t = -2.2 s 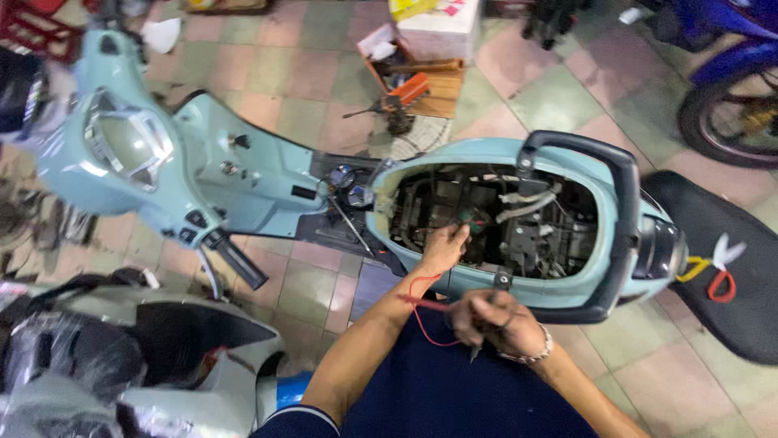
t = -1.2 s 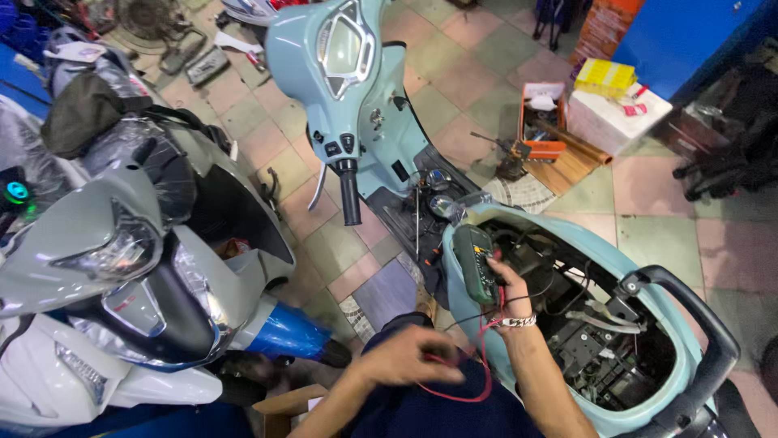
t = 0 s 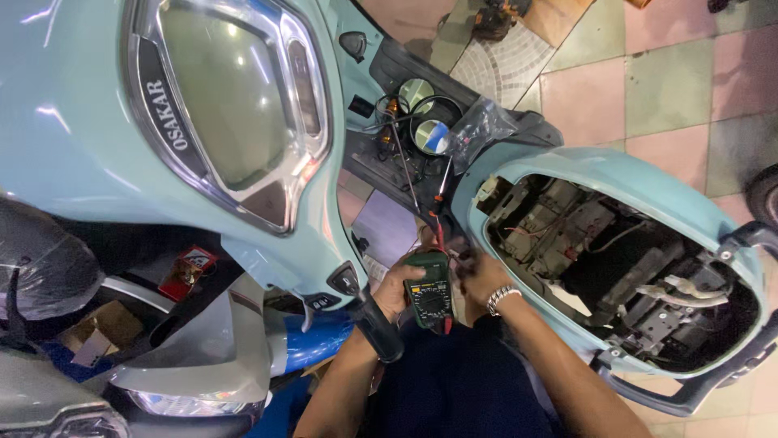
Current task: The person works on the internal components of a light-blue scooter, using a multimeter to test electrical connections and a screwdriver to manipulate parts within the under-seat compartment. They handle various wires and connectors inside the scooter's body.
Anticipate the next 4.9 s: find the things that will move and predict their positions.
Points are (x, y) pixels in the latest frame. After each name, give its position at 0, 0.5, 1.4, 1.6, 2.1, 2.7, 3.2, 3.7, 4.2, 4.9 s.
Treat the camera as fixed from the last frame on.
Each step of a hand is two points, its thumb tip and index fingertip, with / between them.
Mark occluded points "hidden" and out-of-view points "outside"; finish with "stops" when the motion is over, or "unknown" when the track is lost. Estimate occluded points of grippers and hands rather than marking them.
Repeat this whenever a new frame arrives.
green multimeter with test leads: (429, 292) (408, 228) (431, 166) stops
screwdriver with orange and black handle: (439, 201) (439, 201) (439, 201) (439, 201) (439, 201) (439, 201) (439, 201) (439, 201) (442, 231) (447, 288)
left hand: (419, 271)/(440, 256) (392, 206)/(397, 208) (410, 193)/(407, 189) (406, 196)/(404, 195) (497, 283)/(495, 275) (612, 378)/(609, 368) (509, 313)/(504, 305) (420, 218)/(415, 223) (414, 212)/(408, 210) (463, 313)/(467, 290)
right hand: (460, 270)/(465, 253) (448, 264)/(463, 245) (473, 267)/(472, 263) (492, 286)/(492, 278) (605, 388)/(608, 379) (614, 391)/(616, 379) (526, 337)/(528, 327) (472, 272)/(478, 264) (483, 266)/(485, 261) (492, 333)/(509, 308)

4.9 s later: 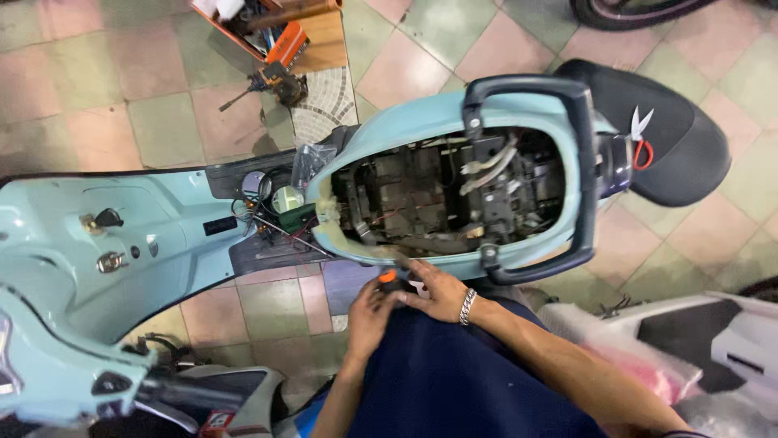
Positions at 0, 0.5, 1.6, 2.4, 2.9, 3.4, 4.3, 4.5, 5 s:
screwdriver with orange and black handle: (396, 280) (582, 220) (553, 190) (530, 165) (517, 171) (530, 155) (535, 162) (536, 161) (541, 160)
left hand: (391, 296)/(383, 276) (561, 241)/(551, 211) (521, 203)/(526, 195) (495, 200)/(499, 196) (493, 195)/(495, 190) (525, 164)/(523, 145) (530, 167)/(527, 157) (530, 172)/(533, 159) (531, 169)/(533, 156)
right hand: (405, 295)/(408, 264) (563, 232)/(566, 208) (540, 190)/(549, 178) (543, 165)/(546, 160) (536, 173)/(541, 167) (538, 159)/(529, 133) (529, 169)/(535, 153) (534, 181)/(527, 162) (541, 163)/(546, 148)

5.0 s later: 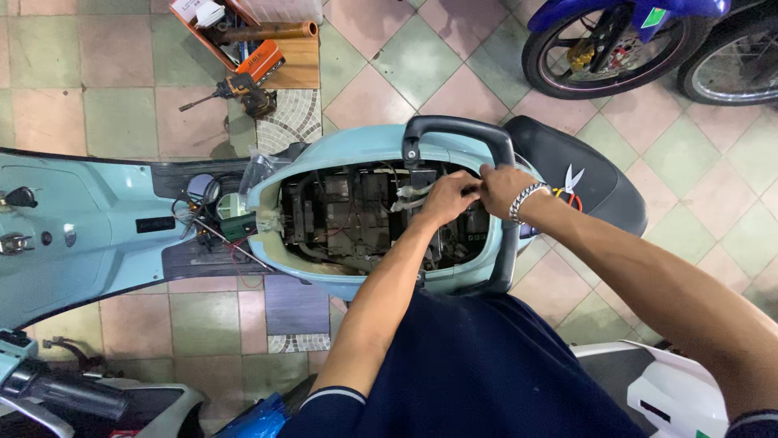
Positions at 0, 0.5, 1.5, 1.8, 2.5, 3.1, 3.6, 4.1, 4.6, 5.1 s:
screwdriver with orange and black handle: (478, 186) (473, 182) (487, 189) (485, 187) (483, 184) (468, 180) (464, 189) stops
left hand: (476, 196)/(479, 185) (474, 195)/(476, 188) (451, 183)/(452, 175) (451, 183)/(450, 176) (449, 183)/(449, 175) (450, 185)/(451, 177) (471, 195)/(472, 188) (472, 189)/(471, 181) (467, 187)/(466, 181) (468, 190)/(464, 183)
right hand: (482, 191)/(489, 178) (469, 191)/(480, 174) (493, 188)/(499, 183) (492, 188)/(499, 183) (487, 176)/(503, 177) (471, 194)/(462, 179) (466, 194)/(473, 172) (464, 195)/(474, 179) (462, 196)/(472, 175) (461, 198)/(466, 173)

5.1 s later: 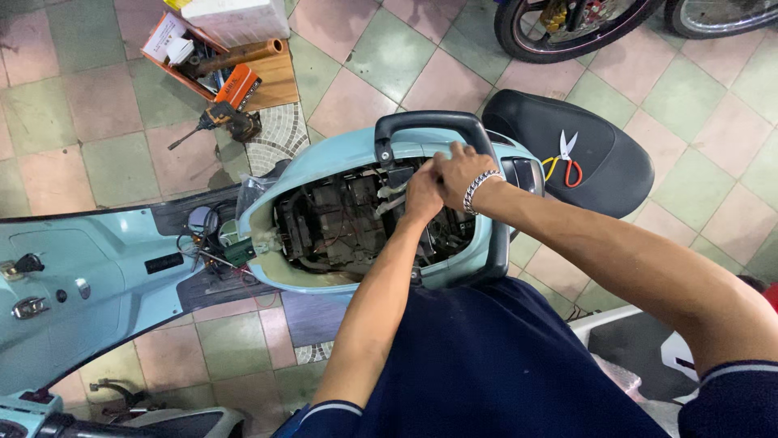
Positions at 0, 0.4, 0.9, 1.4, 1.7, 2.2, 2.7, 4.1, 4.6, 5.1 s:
screwdriver with orange and black handle: (440, 178) (445, 173) (448, 168) (443, 167) (440, 168) (445, 171) (449, 172) (446, 173) (478, 186) (474, 193)
right hand: (441, 189)/(442, 163) (444, 169)/(453, 152) (447, 178)/(450, 153) (448, 174)/(448, 159) (445, 182)/(447, 163) (452, 186)/(454, 172) (449, 185)/(457, 168) (451, 186)/(455, 170) (482, 187)/(480, 176) (474, 201)/(475, 189)

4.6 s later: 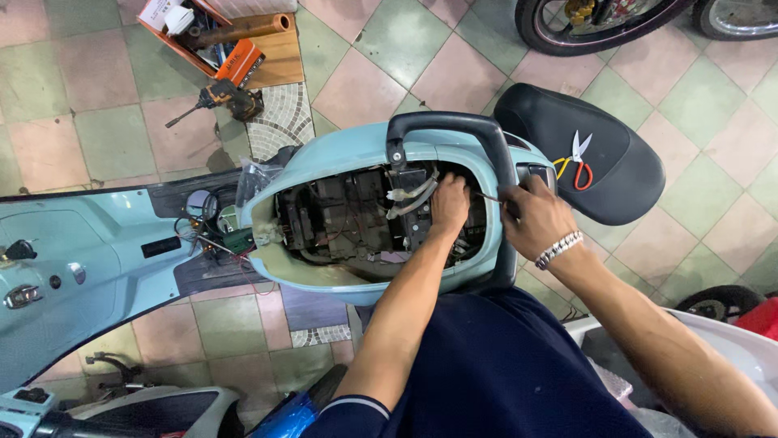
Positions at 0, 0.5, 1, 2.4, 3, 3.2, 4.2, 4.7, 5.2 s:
screwdriver with orange and black handle: (498, 202) (495, 211) (503, 221) (463, 219) (439, 206) (453, 202) (516, 269) (469, 276) (439, 280)
left hand: (467, 188)/(463, 186) (455, 194)/(457, 192) (465, 186)/(461, 183) (470, 270)/(458, 270) (451, 284)/(438, 284) (450, 289)/(436, 291) (459, 205)/(463, 229) unknown
right hand: (507, 211)/(505, 199) (497, 225)/(498, 212) (508, 233)/(511, 219) (452, 220)/(466, 202) (434, 217)/(449, 212) (448, 214)/(458, 220) (551, 282)/(533, 283) unknown

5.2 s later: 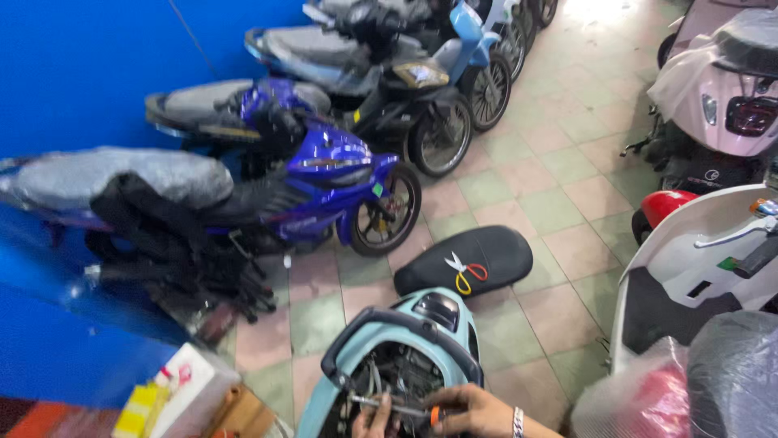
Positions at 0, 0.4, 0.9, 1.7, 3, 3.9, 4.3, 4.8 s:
screwdriver with orange and black handle: (416, 412) (474, 378) (457, 346) (448, 342) (429, 337) stops
left hand: (384, 410)/(389, 408) (435, 392)/(447, 399) (438, 372)/(428, 373) (440, 368)/(434, 372) (448, 361)/(440, 364) stops
right hand: (440, 429)/(426, 409) (488, 383)/(484, 375) (451, 348)/(453, 333) (443, 341)/(442, 327) (432, 344)/(411, 331) (431, 341)/(416, 322) (432, 338)/(413, 318) (432, 332)/(426, 314)

